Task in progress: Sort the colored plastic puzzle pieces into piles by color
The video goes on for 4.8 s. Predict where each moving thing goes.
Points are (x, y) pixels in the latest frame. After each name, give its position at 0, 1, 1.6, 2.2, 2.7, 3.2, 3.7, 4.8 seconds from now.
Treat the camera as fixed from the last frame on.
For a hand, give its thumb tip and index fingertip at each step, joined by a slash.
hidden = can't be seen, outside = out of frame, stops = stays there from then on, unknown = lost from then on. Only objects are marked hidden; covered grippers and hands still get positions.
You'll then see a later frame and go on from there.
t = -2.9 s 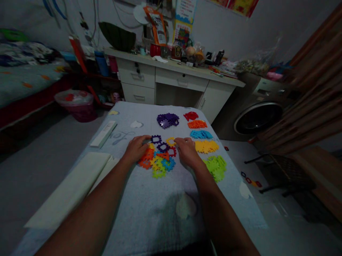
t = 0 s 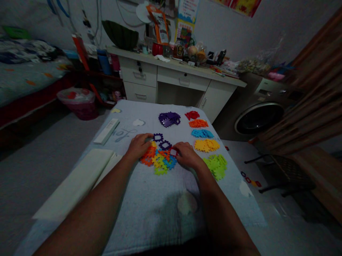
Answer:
red open-frame puzzle piece: (174, 152) (179, 147) (181, 143) (194, 114) (191, 114) (191, 114) (193, 114) hidden
right hand: (178, 156)/(172, 149) (182, 147)/(181, 139) (182, 148)/(182, 143) (194, 116)/(196, 113) (193, 114)/(194, 115) (194, 113)/(194, 113) (199, 113)/(197, 112) (171, 145)/(168, 139)

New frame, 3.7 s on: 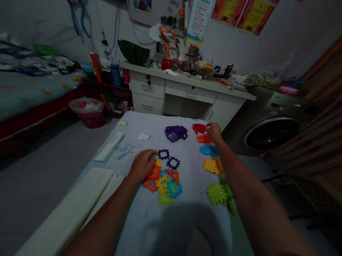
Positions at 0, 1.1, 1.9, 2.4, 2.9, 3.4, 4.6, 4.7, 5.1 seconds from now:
purple open-frame puzzle piece: (173, 163) (175, 158) (181, 139) hidden hidden hidden hidden hidden hidden
purple open-frame puzzle piece: (164, 154) (164, 154) (164, 154) (164, 154) (164, 151) (175, 142) hidden hidden hidden
blue puzzle piece: (174, 188) (174, 188) (174, 188) (174, 188) (174, 188) (174, 188) (174, 188) (174, 188) (174, 180)
right hand: (208, 128)/(206, 127) (178, 164)/(175, 157) (181, 143)/(180, 139) (168, 156)/(167, 147) (168, 155)/(167, 151) (176, 140)/(174, 142) (172, 167)/(172, 159) (171, 184)/(171, 165) (170, 191)/(169, 170)

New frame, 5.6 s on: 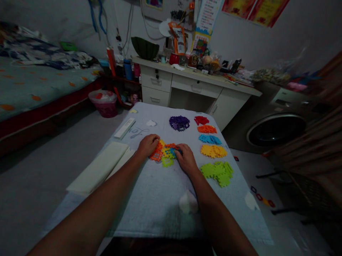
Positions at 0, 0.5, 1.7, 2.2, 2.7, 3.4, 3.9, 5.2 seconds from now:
orange puzzle piece: (172, 146) (174, 146) (211, 127) (208, 129) hidden hidden hidden hidden
orange puzzle piece: (159, 148) (159, 148) (159, 148) (159, 148) (159, 148) (158, 145) (166, 138) (207, 125)
left hand: (157, 141)/(160, 140) (157, 141)/(160, 141) (157, 141)/(160, 141) (156, 141)/(160, 141) (156, 141)/(160, 141) (153, 136)/(157, 134) (153, 136)/(156, 133) (157, 138)/(158, 136)
right hand: (176, 151)/(174, 147) (176, 150)/(176, 144) (213, 129)/(214, 125) (211, 129)/(210, 128) (206, 126)/(204, 124) (159, 150)/(158, 142) (171, 138)/(172, 135) (209, 127)/(212, 126)

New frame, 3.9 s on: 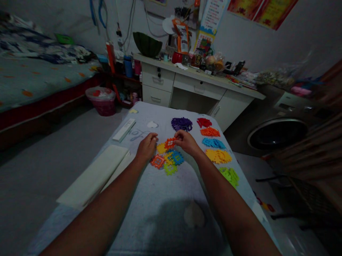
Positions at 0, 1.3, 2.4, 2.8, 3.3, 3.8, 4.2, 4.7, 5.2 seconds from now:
orange puzzle piece: (170, 143) (211, 129) hidden hidden hidden hidden hidden hidden hidden
orange puzzle piece: (158, 161) (158, 161) (158, 161) (157, 159) (183, 145) (184, 144) (210, 129) (213, 129) (213, 130)
right hand: (174, 142)/(175, 139) (213, 130)/(215, 129) (156, 172)/(158, 158) (157, 164)/(158, 163) (187, 142)/(186, 140) (183, 148)/(186, 144) (209, 131)/(211, 129) (215, 130)/(215, 130) (197, 139)/(196, 137)

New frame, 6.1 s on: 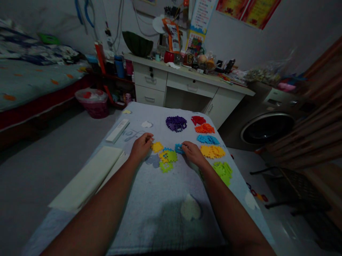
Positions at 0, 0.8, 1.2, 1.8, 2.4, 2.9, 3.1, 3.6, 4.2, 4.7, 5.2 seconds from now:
blue puzzle piece: (180, 149) (186, 144) (208, 136) (206, 138) hidden hidden hidden hidden hidden hidden hidden
solid green puzzle piece: (170, 156) (170, 156) (170, 156) (170, 156) (175, 156) (208, 161) (212, 168) (217, 169) (215, 169) hidden hidden
green cutout puzzle piece: (166, 166) (166, 166) (166, 166) (166, 166) (166, 166) (166, 166) (166, 166) (166, 166) (169, 167) (175, 164) (177, 164)
right hand: (183, 146)/(180, 150) (187, 150)/(186, 141) (210, 140)/(207, 135) (178, 154)/(177, 144) (174, 162)/(172, 150) (206, 168)/(204, 155) (212, 175)/(209, 162) (215, 173)/(212, 160) (172, 175)/(170, 165) (180, 163)/(174, 160) (176, 172)/(175, 158)

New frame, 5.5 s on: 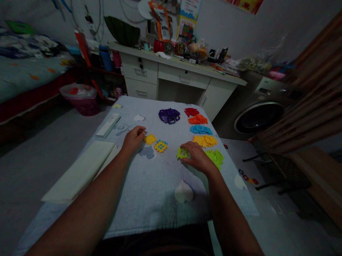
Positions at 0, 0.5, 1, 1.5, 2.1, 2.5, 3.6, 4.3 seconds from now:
green cutout puzzle piece: (183, 154) (213, 156) (212, 156) hidden hidden hidden hidden hidden
yellow lattice puzzle piece: (160, 146) (160, 146) (160, 146) (163, 145) (172, 144) (187, 140) hidden hidden
right hand: (183, 160)/(180, 149) (213, 160)/(208, 151) (175, 159)/(172, 148) (162, 148)/(163, 144) (170, 147)/(174, 138) (187, 143)/(186, 134) (154, 155)/(155, 143) (165, 147)/(167, 137)

